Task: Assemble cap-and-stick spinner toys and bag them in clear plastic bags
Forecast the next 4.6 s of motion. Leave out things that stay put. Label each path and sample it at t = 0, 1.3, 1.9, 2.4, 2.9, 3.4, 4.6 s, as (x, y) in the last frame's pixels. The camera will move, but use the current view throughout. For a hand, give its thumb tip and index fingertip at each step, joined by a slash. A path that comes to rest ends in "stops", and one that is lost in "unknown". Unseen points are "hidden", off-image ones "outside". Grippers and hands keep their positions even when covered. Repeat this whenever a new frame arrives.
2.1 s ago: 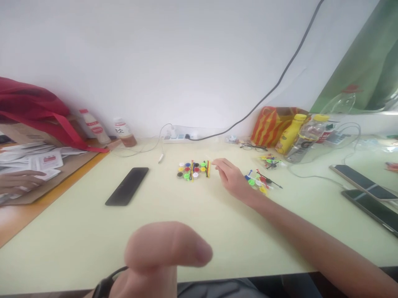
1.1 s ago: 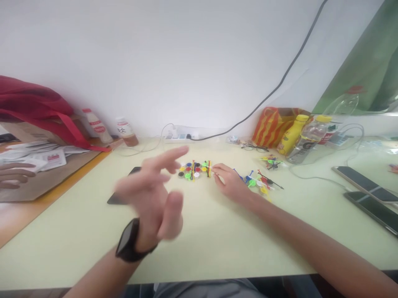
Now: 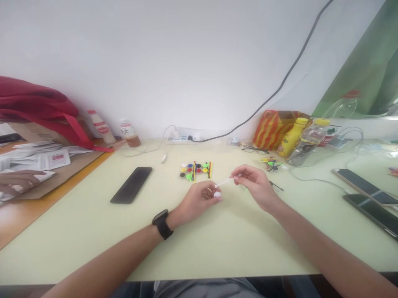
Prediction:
white cap: (217, 195) (217, 189) (221, 188) stops
white stick: (225, 181) (222, 187) (222, 197) (222, 195) (221, 193) (220, 198) (221, 193)
left hand: (224, 200)/(220, 197) (216, 192)/(220, 187) (220, 195)/(221, 189) (218, 191)/(218, 185) stops
right hand: (234, 179)/(233, 178) (225, 188)/(224, 191) (228, 182)/(226, 174) (231, 184)/(228, 185) (233, 178)/(242, 200) (221, 192)/(222, 186) (225, 188)/(224, 178)

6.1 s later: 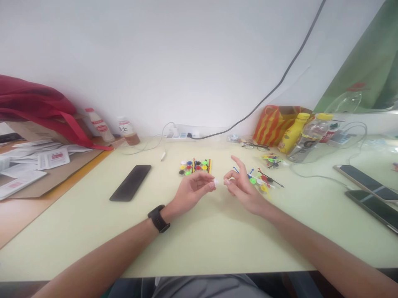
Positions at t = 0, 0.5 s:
right hand: (226, 181)/(231, 157) (228, 179)/(236, 190)

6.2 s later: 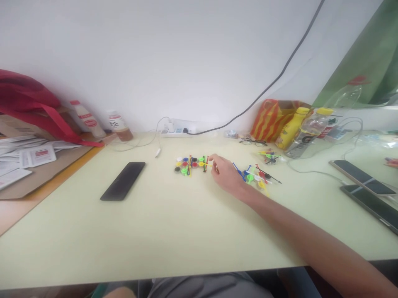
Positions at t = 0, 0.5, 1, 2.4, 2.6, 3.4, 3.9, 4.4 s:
yellow cap: hidden hidden (201, 168) (204, 185) stops
yellow stick: (209, 165) (210, 165) hidden (208, 187) (203, 187) stops
right hand: (216, 167)/(208, 162) (215, 168)/(207, 161) (216, 171)/(207, 166) (213, 176)/(212, 180) (212, 178)/(210, 184) (210, 182)/(213, 191) (213, 180)/(213, 183) (216, 184)/(216, 189)

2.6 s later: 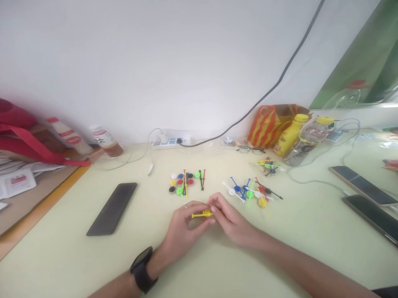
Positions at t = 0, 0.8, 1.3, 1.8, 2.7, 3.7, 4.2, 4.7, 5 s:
yellow cap: (206, 213) (203, 213) (205, 211) (205, 211) (203, 220) (204, 211) (206, 214) (208, 214) (205, 210)
yellow stick: (202, 215) (202, 214) (201, 213) (201, 216) (206, 219) (205, 221) (208, 221) (210, 211) (207, 210)
left hand: (213, 220)/(215, 210) (207, 216)/(210, 213) (210, 217)/(210, 208) (209, 218)/(208, 209) (205, 225)/(206, 221) (203, 214)/(201, 207) (205, 217)/(204, 211) (206, 219)/(205, 212) (204, 215)/(202, 209)
right hand: (211, 206)/(209, 211) (210, 209)/(213, 216) (213, 208)/(212, 208) (216, 212)/(216, 216) (217, 221)/(212, 225) (216, 218)/(212, 190) (212, 218)/(217, 215) (211, 218)/(210, 207) (215, 208)/(212, 191)

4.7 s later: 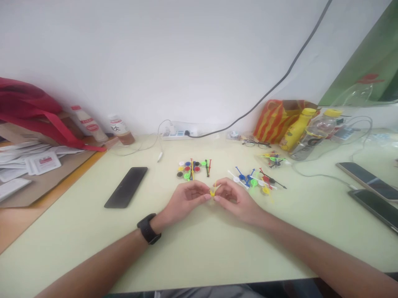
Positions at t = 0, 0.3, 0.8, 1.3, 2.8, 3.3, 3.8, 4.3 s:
left hand: (210, 198)/(209, 193) (209, 195)/(207, 190) (211, 197)/(209, 193) (210, 196)/(209, 192) (210, 196)/(208, 191) (214, 202)/(212, 196) (208, 192)/(207, 184) (208, 193)/(208, 192)
right hand: (215, 197)/(214, 189) (219, 188)/(217, 176) (217, 193)/(220, 190) (222, 189)/(220, 194) (222, 187)/(231, 203) (214, 200)/(217, 199) (223, 197)/(224, 197) (216, 211)/(209, 204)

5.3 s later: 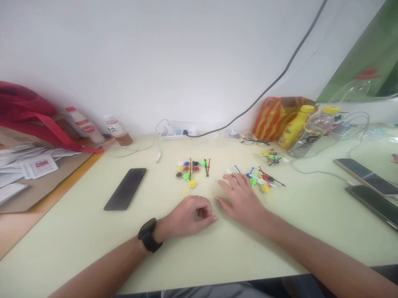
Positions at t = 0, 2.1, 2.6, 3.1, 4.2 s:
clear plastic bag: hidden (240, 137) (241, 135) (249, 127) (211, 168)
right hand: (220, 196)/(218, 187) (242, 146)/(240, 141) (242, 139)/(244, 135) (268, 130)/(263, 126) (220, 144)/(225, 149)

